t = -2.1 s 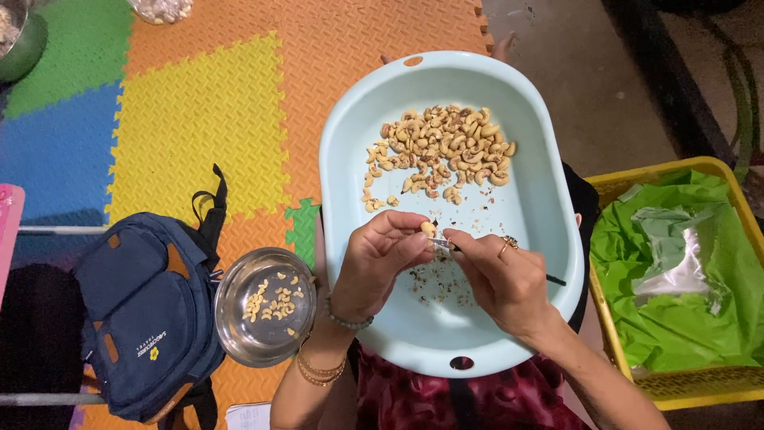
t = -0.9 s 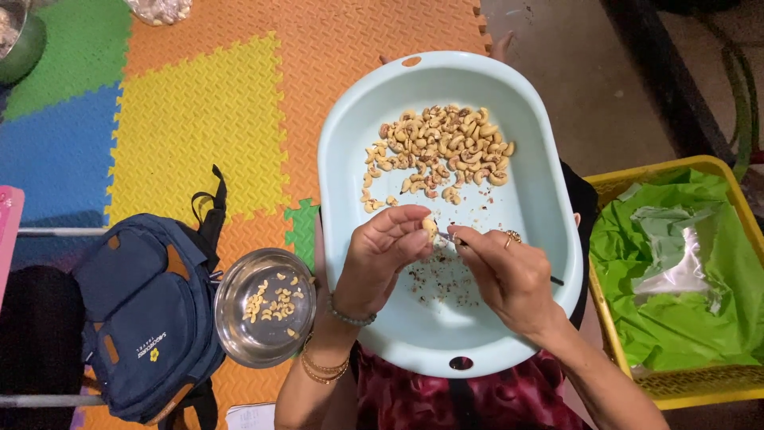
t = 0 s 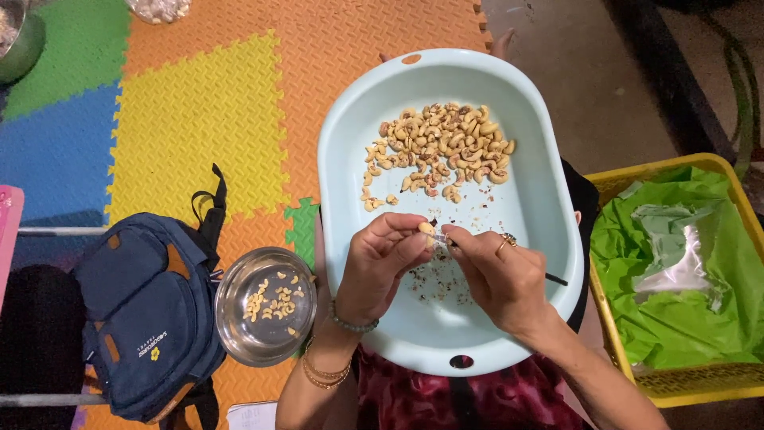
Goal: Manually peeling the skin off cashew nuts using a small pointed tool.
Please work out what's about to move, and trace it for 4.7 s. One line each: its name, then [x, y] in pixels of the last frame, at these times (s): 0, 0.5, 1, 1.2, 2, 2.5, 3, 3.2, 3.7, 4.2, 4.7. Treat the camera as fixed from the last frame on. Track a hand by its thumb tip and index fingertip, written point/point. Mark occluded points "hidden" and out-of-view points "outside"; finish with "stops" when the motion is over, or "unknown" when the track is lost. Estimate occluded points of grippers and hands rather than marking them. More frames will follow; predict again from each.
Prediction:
small black-handled peeling knife: [451, 242] [452, 242] [458, 233] [464, 249] [492, 241] [455, 239] [453, 243] [453, 243] [452, 246] [461, 238] [451, 249]
left hand: [417, 242]/[422, 223] [419, 242]/[420, 224] [424, 244]/[427, 219] [428, 244]/[432, 224] [423, 239]/[428, 230] [435, 248]/[431, 233] [431, 250]/[423, 233] [434, 250]/[423, 236] [433, 252]/[421, 241] [425, 249]/[418, 242] [425, 250]/[422, 240]
right hand: [460, 246]/[445, 236] [462, 246]/[446, 238] [463, 239]/[450, 228] [443, 250]/[442, 233] [462, 243]/[454, 239] [464, 248]/[447, 227] [461, 250]/[446, 233] [461, 243]/[447, 230] [456, 248]/[446, 242] [468, 243]/[456, 226] [458, 252]/[446, 244]

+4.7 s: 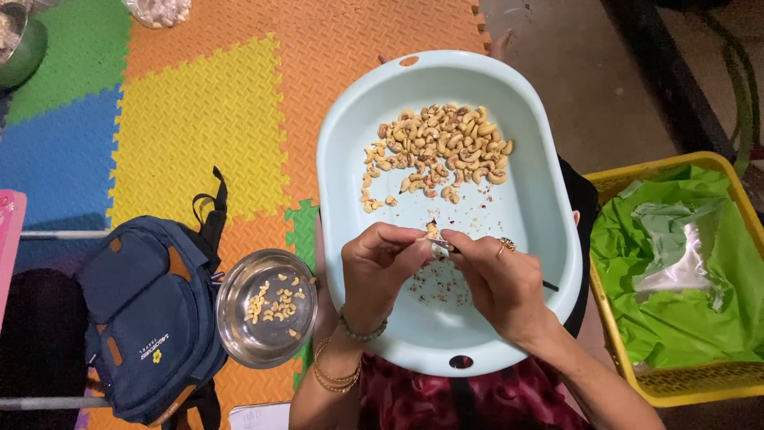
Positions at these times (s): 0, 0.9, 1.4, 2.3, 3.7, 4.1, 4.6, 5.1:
small black-handled peeling knife: [451, 247] [459, 247] [455, 248] [462, 234] [522, 238] [526, 236] [528, 238] [521, 241]
cashew nut: [431, 235] [432, 236] [429, 238] [438, 251] [259, 248] hidden hidden hidden
left hand: [425, 249]/[422, 238] [419, 245]/[425, 233] [415, 240]/[424, 231] [424, 250]/[435, 244] [251, 256]/[255, 249] [297, 290]/[289, 289] [378, 182]/[386, 175] [410, 180]/[415, 169]
right hand: [458, 251]/[446, 243] [464, 251]/[451, 234] [464, 253]/[451, 238] [468, 241]/[453, 226] [531, 214]/[516, 200] [536, 213]/[519, 198] [540, 215]/[521, 200] [533, 219]/[510, 203]

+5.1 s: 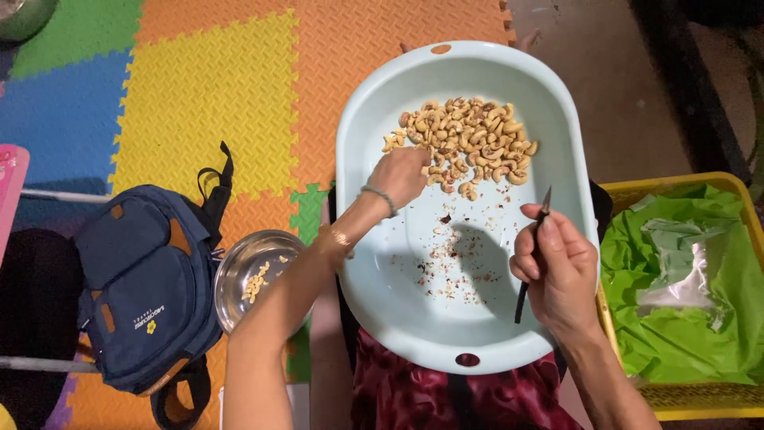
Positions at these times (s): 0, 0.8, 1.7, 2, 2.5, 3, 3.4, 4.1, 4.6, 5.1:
small black-handled peeling knife: [535, 245] [499, 231] [471, 241] [472, 241] [472, 237] [470, 244] [469, 244] [469, 242] [466, 245] [500, 251]
cashew nut: hidden [462, 234] [448, 222] [448, 223] [447, 237] [441, 228] [439, 230] [438, 236] [437, 235] [453, 244]
left hand: [420, 175]/[427, 163] [458, 241]/[459, 225] [438, 238]/[440, 220] [439, 240]/[440, 223] [441, 248]/[442, 230] [437, 243]/[435, 227] [436, 243]/[434, 231] [429, 240]/[433, 228] [425, 243]/[429, 233] [453, 260]/[453, 236]
right hand: [549, 223]/[527, 206] [481, 240]/[477, 232] [476, 247]/[470, 229] [476, 246]/[470, 230] [476, 242]/[466, 228] [473, 249]/[465, 234] [472, 247]/[462, 234] [471, 251]/[461, 239] [467, 251]/[458, 240] [467, 251]/[464, 241]

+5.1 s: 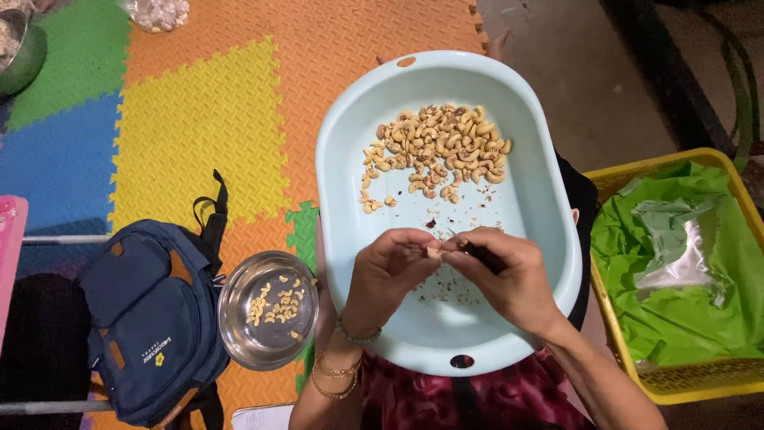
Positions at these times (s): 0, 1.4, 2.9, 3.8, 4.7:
small black-handled peeling knife: [480, 253] [479, 246] [447, 250] stops
cashew nut: [434, 251] [436, 245] [428, 240] [421, 238] [419, 247]
left hand: [437, 266]/[434, 242] [430, 255]/[432, 235] [425, 257]/[423, 222] [422, 253]/[418, 220] [421, 257]/[415, 228]

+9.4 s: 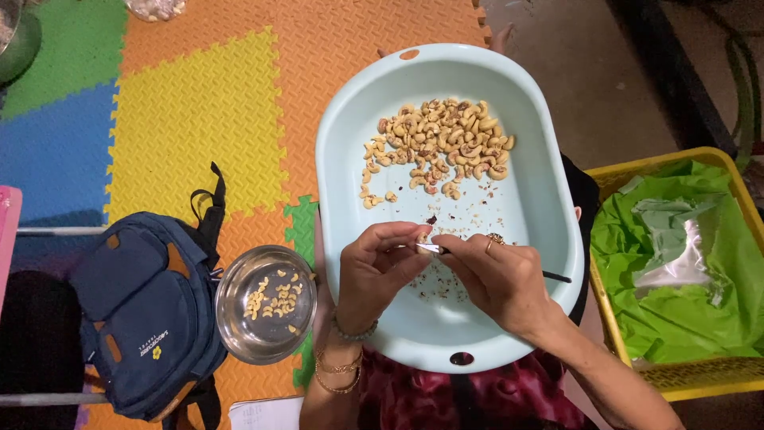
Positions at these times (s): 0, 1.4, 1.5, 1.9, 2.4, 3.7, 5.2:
small black-handled peeling knife: [443, 250] [444, 247] [444, 248] [443, 246] [450, 235] [449, 240] [444, 244]
left hand: [430, 263]/[417, 230] [422, 258]/[405, 221] stops
right hand: [452, 253]/[438, 248] [452, 252]/[438, 246] [452, 251]/[438, 245] [451, 251]/[437, 245] [459, 239]/[449, 226] [452, 244]/[438, 237] [446, 246]/[432, 238]

